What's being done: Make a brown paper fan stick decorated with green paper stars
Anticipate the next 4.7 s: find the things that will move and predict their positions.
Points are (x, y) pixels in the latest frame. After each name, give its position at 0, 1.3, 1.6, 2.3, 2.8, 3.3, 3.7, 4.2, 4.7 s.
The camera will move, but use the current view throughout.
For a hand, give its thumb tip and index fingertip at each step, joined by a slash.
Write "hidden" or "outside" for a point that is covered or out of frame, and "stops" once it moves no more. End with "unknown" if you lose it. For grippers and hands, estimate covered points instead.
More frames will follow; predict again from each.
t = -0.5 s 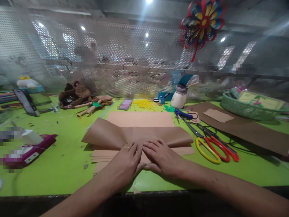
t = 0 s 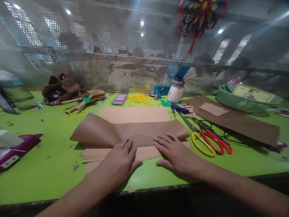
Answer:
brown paper sheet: (135, 134) (131, 134) (135, 135) (132, 135) (132, 134) (149, 139) (151, 137) (152, 138) (150, 140)
left hand: (139, 160)/(136, 147) (143, 160)/(142, 150) (146, 159)/(143, 152) (138, 154)/(138, 145) (135, 153)/(136, 140) (154, 170)/(154, 148) (162, 173)/(157, 148) (164, 178)/(152, 148) (142, 182)/(132, 151)
right hand: (157, 164)/(153, 144) (174, 151)/(171, 138) (158, 148)/(153, 146) (179, 142)/(171, 142) (179, 137)/(176, 140) (192, 148)/(186, 145) (163, 157)/(154, 148) (167, 157)/(158, 149) (166, 158)/(158, 150)

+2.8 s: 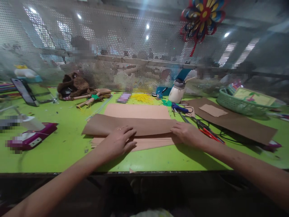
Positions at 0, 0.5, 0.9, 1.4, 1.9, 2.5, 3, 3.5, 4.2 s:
brown paper sheet: (135, 127) (149, 132) (151, 130) (152, 131) (150, 133) (151, 133) (150, 133) (149, 132) (148, 130)
left hand: (136, 142)/(138, 132) (152, 156)/(153, 140) (159, 159)/(156, 140) (160, 163)/(151, 140) (141, 165)/(133, 141) (120, 156)/(108, 146) (113, 150)/(106, 148) (105, 149)/(103, 147) (123, 122)/(114, 122)
right hand: (176, 132)/(174, 135) (188, 142)/(182, 139) (161, 148)/(153, 141) (164, 148)/(157, 142) (163, 150)/(157, 142) (163, 150)/(156, 143) (163, 150)/(156, 143) (162, 148)/(155, 141) (161, 146)/(156, 139)

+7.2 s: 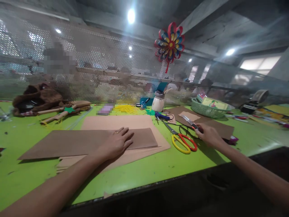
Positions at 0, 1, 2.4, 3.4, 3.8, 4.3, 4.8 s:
brown paper sheet: (93, 142) (95, 142) (95, 142) (95, 142) (95, 142) (95, 141) (98, 140)
red and black utility knife: (194, 125) (171, 143) (166, 134) (173, 142) (172, 141) (168, 139) (170, 140)
left hand: (132, 140)/(134, 133) (133, 141)/(135, 132) (134, 142)/(136, 134) (134, 141)/(136, 134) (134, 142)/(137, 136) (134, 142)/(137, 135) (138, 142)/(141, 138)
right hand: (195, 130)/(193, 126) (172, 149)/(166, 144) (165, 139)/(162, 133) (176, 147)/(173, 143) (175, 147)/(172, 142) (170, 144)/(168, 138) (173, 144)/(168, 142)

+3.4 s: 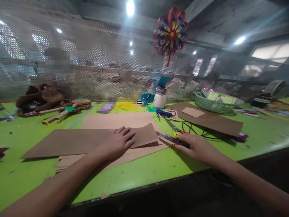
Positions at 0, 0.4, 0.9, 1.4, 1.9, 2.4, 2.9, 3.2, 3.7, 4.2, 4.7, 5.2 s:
brown paper sheet: (94, 141) (94, 141) (93, 141) (96, 140) (101, 139) (108, 145) stops
red and black utility knife: (174, 140) (174, 140) (168, 138) (171, 139) (177, 151) (187, 175) (188, 180) (189, 184) (186, 184) (188, 188) (188, 188) (185, 188)
left hand: (134, 140)/(136, 133) (133, 141)/(137, 135) (134, 141)/(138, 133) (137, 141)/(141, 137) (143, 146)/(148, 144) (151, 158)/(155, 153) (154, 155)/(158, 145) (154, 155)/(158, 145) unknown
right hand: (177, 146)/(175, 142) (177, 145)/(174, 140) (171, 143)/(169, 137) (175, 143)/(170, 140) (182, 156)/(174, 149) (198, 186)/(187, 175) (195, 192)/(183, 176) (202, 200)/(187, 181) (190, 194)/(176, 174) (196, 199)/(182, 183) (192, 199)/(179, 181) (192, 200)/(179, 182)

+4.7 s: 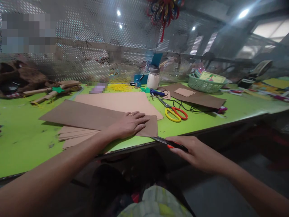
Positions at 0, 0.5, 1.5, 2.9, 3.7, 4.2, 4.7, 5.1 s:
brown paper sheet: (100, 119) (100, 120) (98, 121) (95, 130) (96, 129) stops
red and black utility knife: (170, 143) (168, 144) (169, 138) (175, 139) (177, 140) (168, 135) (170, 138) (164, 135)
right hand: (172, 149)/(164, 141) (172, 150)/(164, 141) (173, 145)/(165, 136) (179, 145)/(170, 136) (182, 146)/(171, 137) (171, 141)/(162, 133) (174, 143)/(165, 135) (167, 141)/(157, 132)

